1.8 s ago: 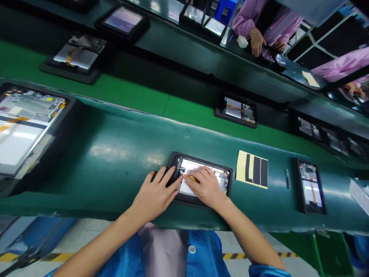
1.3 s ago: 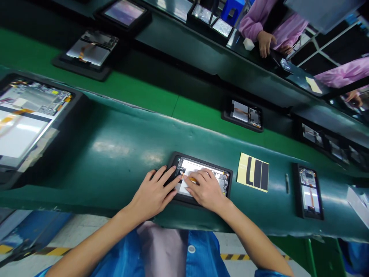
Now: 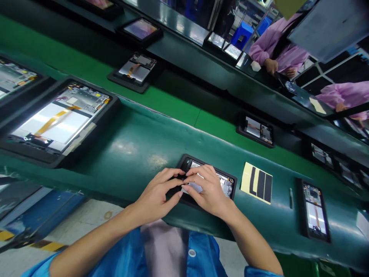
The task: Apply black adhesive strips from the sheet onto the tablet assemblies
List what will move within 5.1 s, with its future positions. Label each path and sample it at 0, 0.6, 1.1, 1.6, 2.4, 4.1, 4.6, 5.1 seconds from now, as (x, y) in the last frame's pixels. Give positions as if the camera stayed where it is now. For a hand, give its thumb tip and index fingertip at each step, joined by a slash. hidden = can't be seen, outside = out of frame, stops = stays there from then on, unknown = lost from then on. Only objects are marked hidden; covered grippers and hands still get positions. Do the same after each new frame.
open tablet assembly in black tray: (206, 183) (196, 181) (198, 181) (199, 179) (218, 135) (261, 128) stops
left hand: (179, 189)/(187, 186) (174, 180)/(182, 170) (181, 192)/(186, 183) (187, 195)/(192, 178) (167, 162)/(171, 151) unknown
right hand: (184, 186)/(183, 183) (194, 183)/(193, 186) (193, 176)/(191, 178) (198, 173)/(198, 166) (211, 153)/(215, 145) (219, 149)/(226, 142) (221, 149)/(226, 142) (239, 168)/(236, 160)

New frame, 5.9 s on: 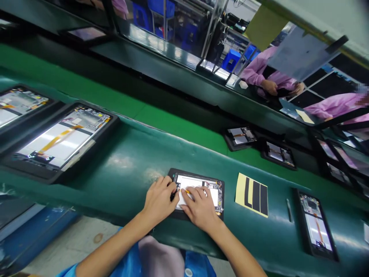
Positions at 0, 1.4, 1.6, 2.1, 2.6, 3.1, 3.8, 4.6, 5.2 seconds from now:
open tablet assembly in black tray: (196, 195) (197, 196) (196, 196) (197, 196) (196, 197) (196, 197) (189, 194) stops
small black adhesive strip: hidden hidden hidden hidden hidden hidden hidden (254, 204) (266, 210)
left hand: (176, 190)/(174, 194) (171, 203)/(178, 194) (171, 204)/(177, 194) (170, 205)/(178, 194) (169, 206)/(177, 193) (169, 206)/(176, 194) (170, 199)/(178, 190) (241, 216)/(242, 204) (241, 216)/(242, 205)
right hand: (180, 204)/(181, 191) (178, 208)/(178, 193) (179, 208)/(179, 193) (179, 208)/(179, 193) (178, 209)/(177, 193) (178, 208)/(177, 193) (254, 216)/(254, 207) (253, 204)/(250, 206) (266, 209)/(263, 211)

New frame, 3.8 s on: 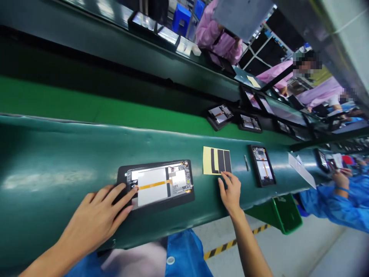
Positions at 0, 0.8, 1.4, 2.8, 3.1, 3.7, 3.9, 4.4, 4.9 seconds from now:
open tablet assembly in black tray: (157, 185) (155, 184) (155, 184) (137, 191) (119, 197) (161, 123) (171, 119) stops
open tablet assembly in taped black tray: outside outside outside outside outside outside outside outside (137, 186)
small black adhesive strip: hidden (220, 170) (228, 172) (134, 189) (131, 191) hidden hidden hidden hidden
left hand: (128, 202)/(137, 189) (210, 185)/(210, 174) (210, 185)/(210, 175) (135, 212)/(140, 191) (127, 196)/(128, 178) outside unknown
right hand: (221, 180)/(220, 173) (219, 170)/(218, 172) (228, 171)/(226, 174) (139, 186)/(139, 187) (149, 212)/(143, 194) (176, 134)/(175, 126) (182, 127)/(183, 119) (182, 130)/(182, 126) (173, 158)/(167, 154)

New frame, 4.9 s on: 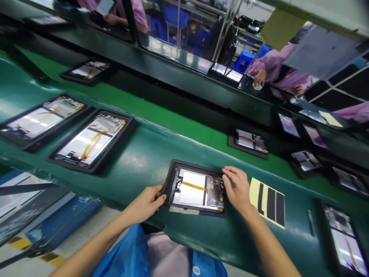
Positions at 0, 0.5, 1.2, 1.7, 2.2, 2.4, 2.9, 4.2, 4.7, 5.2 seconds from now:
open tablet assembly in taped black tray: (195, 189) (205, 193) (205, 193) (205, 193) (206, 193) (206, 193) (206, 193) (199, 191) (196, 191) (196, 191)
small black adhesive strip: hidden hidden hidden hidden hidden hidden hidden hidden (265, 209) (284, 214)
left hand: (168, 197)/(163, 200) (182, 188)/(178, 189) (182, 200)/(188, 190) (182, 203)/(189, 191) (181, 203)/(187, 191) (182, 203)/(188, 191) (181, 203)/(186, 191) (200, 203)/(205, 193) (250, 226)/(254, 213) (251, 228)/(252, 215)
right hand: (225, 177)/(221, 171) (191, 203)/(190, 189) (189, 205)/(189, 191) (188, 205)/(188, 190) (188, 206)/(188, 190) (187, 206)/(188, 190) (188, 206)/(188, 191) (257, 208)/(254, 209) (266, 209)/(264, 211) (284, 214)/(280, 217)

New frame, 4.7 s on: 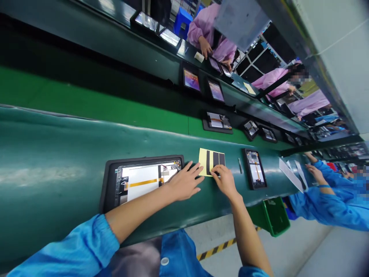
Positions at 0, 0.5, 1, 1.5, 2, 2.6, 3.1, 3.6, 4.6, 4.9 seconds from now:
open tablet assembly in taped black tray: (144, 182) (144, 182) (150, 183) (140, 186) (126, 190) (152, 130) (175, 118) stops
open tablet assembly in black tray: outside outside outside outside outside outside (3, 185) (101, 184) (158, 181) (157, 182)
small black adhesive strip: (212, 171) (222, 170) (151, 194) (125, 186) (124, 186) hidden hidden hidden hidden hidden
left hand: (201, 190)/(203, 178) (202, 191)/(203, 180) (118, 181)/(131, 171) (109, 206)/(120, 195) (124, 204)/(129, 186) outside unknown
right hand: (212, 171)/(211, 173) (222, 170)/(220, 173) (154, 192)/(152, 195) (128, 183)/(128, 185) (134, 183)/(132, 183) (171, 144)/(175, 141) (162, 165)/(159, 159) (166, 178)/(163, 174) (132, 201)/(131, 184) (129, 205)/(127, 187)

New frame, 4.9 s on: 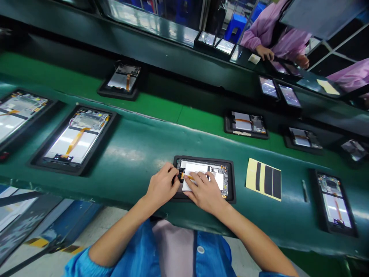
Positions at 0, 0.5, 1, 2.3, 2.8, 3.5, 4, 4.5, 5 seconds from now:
open tablet assembly in black tray: (204, 179) (204, 179) (204, 179) (205, 179) (205, 178) (205, 179) (203, 179) (199, 176) (196, 176)
left hand: (175, 176)/(178, 176) (177, 186)/(184, 176) (178, 187)/(184, 177) (178, 188)/(183, 178) (178, 188)/(184, 178) (176, 189)/(181, 177) (174, 188)/(183, 177) (196, 184)/(204, 175) (250, 186)/(250, 173)
right hand: (184, 192)/(184, 177) (184, 191)/(184, 175) (183, 193)/(184, 176) (191, 188)/(184, 177) (193, 185)/(183, 177) (192, 185)/(183, 176) (192, 187)/(188, 175) (254, 197)/(263, 184) (258, 169)/(253, 167)

